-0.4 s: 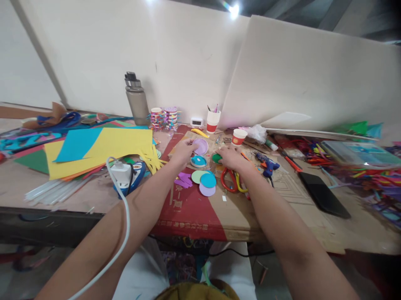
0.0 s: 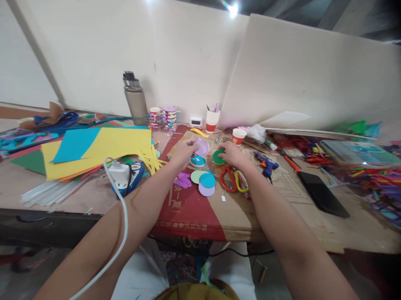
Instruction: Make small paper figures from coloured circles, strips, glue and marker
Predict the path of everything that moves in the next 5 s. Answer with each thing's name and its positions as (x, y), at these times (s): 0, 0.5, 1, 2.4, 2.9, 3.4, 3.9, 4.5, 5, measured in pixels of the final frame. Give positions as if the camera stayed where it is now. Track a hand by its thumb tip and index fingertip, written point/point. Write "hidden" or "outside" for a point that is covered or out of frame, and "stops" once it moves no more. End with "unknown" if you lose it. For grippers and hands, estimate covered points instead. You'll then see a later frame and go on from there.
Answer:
lilac paper circle: (201, 147) (202, 147) (201, 148) (200, 147) (192, 148) (187, 147) (188, 144) (187, 145) (187, 148)
green and teal two-sided paper circle: (219, 157) (221, 146) (216, 145) (215, 147) (216, 158) (215, 161) (214, 165) stops
left hand: (201, 147)/(201, 145) (202, 147)/(201, 144) (201, 147)/(202, 144) (198, 147)/(199, 142) (190, 149)/(192, 143) (186, 146)/(186, 141) (185, 143)/(186, 139) (186, 143)/(185, 140) (185, 147)/(185, 142)
right hand: (220, 155)/(218, 151) (224, 143)/(223, 143) (220, 144)/(222, 142) (222, 146)/(220, 145) (220, 153)/(218, 155) (194, 165)/(193, 166) (186, 177)/(182, 174) (191, 176)/(187, 177) (189, 177)/(184, 176)

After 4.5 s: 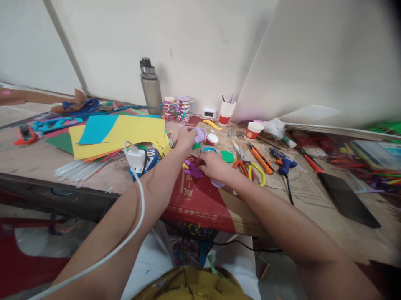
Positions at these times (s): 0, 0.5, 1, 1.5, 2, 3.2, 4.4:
lilac paper circle: (200, 135) (199, 138) (196, 142) (193, 141) stops
green and teal two-sided paper circle: (227, 157) (227, 157) (227, 157) (227, 157) (225, 156) (237, 129) (226, 136)
small purple paper strip: hidden (196, 167) (205, 152) (226, 152) hidden (243, 124) (237, 130)
left hand: (198, 133)/(198, 130) (197, 138)/(197, 133) (194, 140)/(195, 137) (210, 137)/(212, 136) (215, 141)/(217, 141) (220, 136)/(225, 138) (228, 141)/(222, 137)
right hand: (201, 166)/(197, 167) (200, 167)/(195, 166) (205, 153)/(207, 153) (228, 153)/(226, 154) (223, 157)/(224, 155) (236, 127)/(236, 129) (233, 130)/(232, 133)

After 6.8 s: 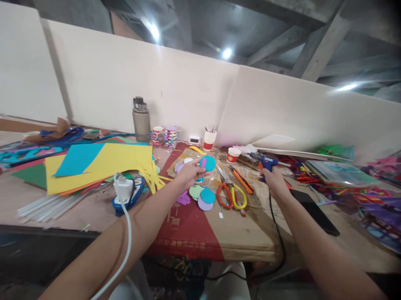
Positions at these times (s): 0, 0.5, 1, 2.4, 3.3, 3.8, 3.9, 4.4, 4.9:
blue hot glue gun: (267, 163) (234, 158) (232, 161) (233, 161) (241, 159) hidden hidden hidden (264, 180)
right hand: (261, 170)/(260, 169) (229, 167)/(227, 165) (227, 171)/(225, 163) (228, 171)/(227, 162) (235, 168)/(235, 164) unknown

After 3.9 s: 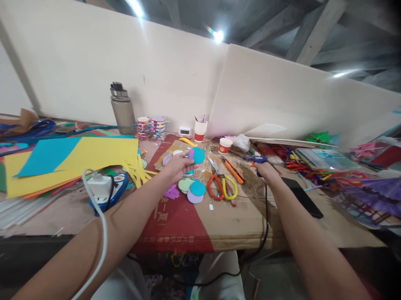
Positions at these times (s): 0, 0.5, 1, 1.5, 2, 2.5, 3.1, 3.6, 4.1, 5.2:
green and teal two-sided paper circle: (197, 156) (199, 156) (198, 161) (201, 164) stops
small purple paper strip: (191, 155) (193, 155) (197, 156) (210, 152) (208, 157) (209, 156) (210, 155) (209, 156) (209, 156) (209, 153)
left hand: (198, 161)/(196, 154) (199, 161)/(199, 154) (204, 165)/(201, 158) (207, 166)/(204, 163) (207, 167)/(203, 163) (207, 166)/(203, 164) (209, 168)/(204, 164) (209, 169)/(205, 165) (206, 168)/(205, 165) (202, 161)/(200, 161)

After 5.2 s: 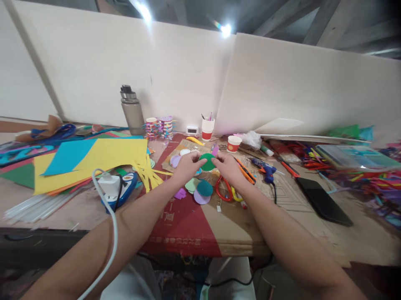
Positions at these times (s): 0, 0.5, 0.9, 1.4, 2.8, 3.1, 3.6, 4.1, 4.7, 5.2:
lilac paper circle: (176, 161) (176, 161) (176, 161) (177, 162) (207, 175) stops
green and teal two-sided paper circle: (208, 162) (209, 163) (216, 157) (213, 161) (214, 156) (214, 157) (215, 155) (213, 156) (212, 157) (208, 160)
small purple paper strip: (216, 151) (215, 150) (224, 147) (219, 149) (223, 145) (222, 146) (223, 145) (222, 145) (220, 147) (217, 148)
teal disc with white rim: (198, 171) (198, 171) (198, 171) (198, 171) hidden (193, 164) (198, 158) (196, 154) (195, 153) (200, 157)
left hand: (209, 159)/(207, 159) (213, 163)/(207, 164) (183, 147)/(183, 149) (173, 158)/(174, 157) unknown
right hand: (211, 159)/(213, 163) (211, 158)/(216, 162) (218, 152)/(222, 157) (216, 156)/(220, 161) (218, 152)/(222, 157) (218, 153)/(222, 158) (219, 151)/(222, 156) (217, 152)/(222, 156) (216, 153)/(219, 157) (212, 156)/(216, 160)

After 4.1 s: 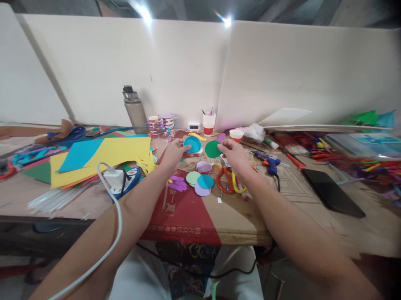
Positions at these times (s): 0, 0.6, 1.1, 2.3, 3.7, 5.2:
small purple paper strip: (221, 137) (219, 140) (216, 141) (216, 141) (211, 140) (211, 139)
teal disc with white rim: (192, 146) (190, 144) (195, 148) (205, 151) stops
left hand: (192, 146)/(188, 143) (194, 147)/(189, 142) (203, 149)/(200, 144) (206, 147)/(211, 148) (213, 155)/(210, 151) (205, 143)/(210, 148)
right hand: (216, 145)/(222, 149) (216, 146)/(219, 150) (211, 148)/(216, 153) (215, 148)/(215, 150) (212, 152)/(214, 154) (211, 153)/(213, 148)

